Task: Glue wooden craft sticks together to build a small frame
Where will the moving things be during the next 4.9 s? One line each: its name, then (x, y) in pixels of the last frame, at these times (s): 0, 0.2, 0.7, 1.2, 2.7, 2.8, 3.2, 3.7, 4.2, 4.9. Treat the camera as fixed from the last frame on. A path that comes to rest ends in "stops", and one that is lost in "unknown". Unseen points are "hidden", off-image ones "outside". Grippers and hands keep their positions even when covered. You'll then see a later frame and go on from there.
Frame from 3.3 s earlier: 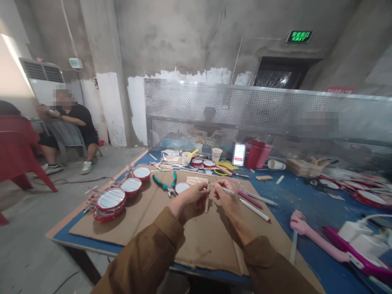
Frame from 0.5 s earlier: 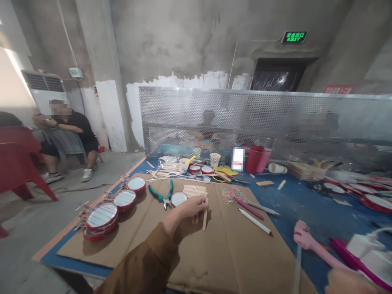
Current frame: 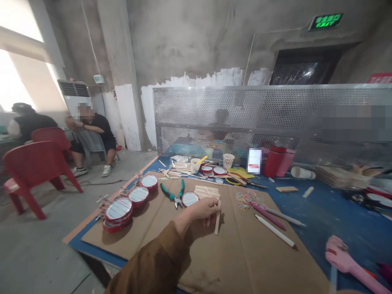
wooden craft stick: (218, 219) (216, 216) (219, 216) (219, 214) stops

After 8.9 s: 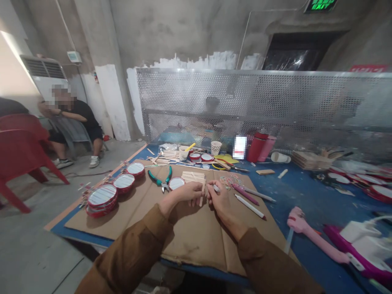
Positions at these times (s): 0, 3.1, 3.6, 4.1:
light gray pen-shaped craft tool: (215, 187) (207, 194) stops
pink pen-shaped craft tool: (245, 194) hidden (213, 172) (215, 187)

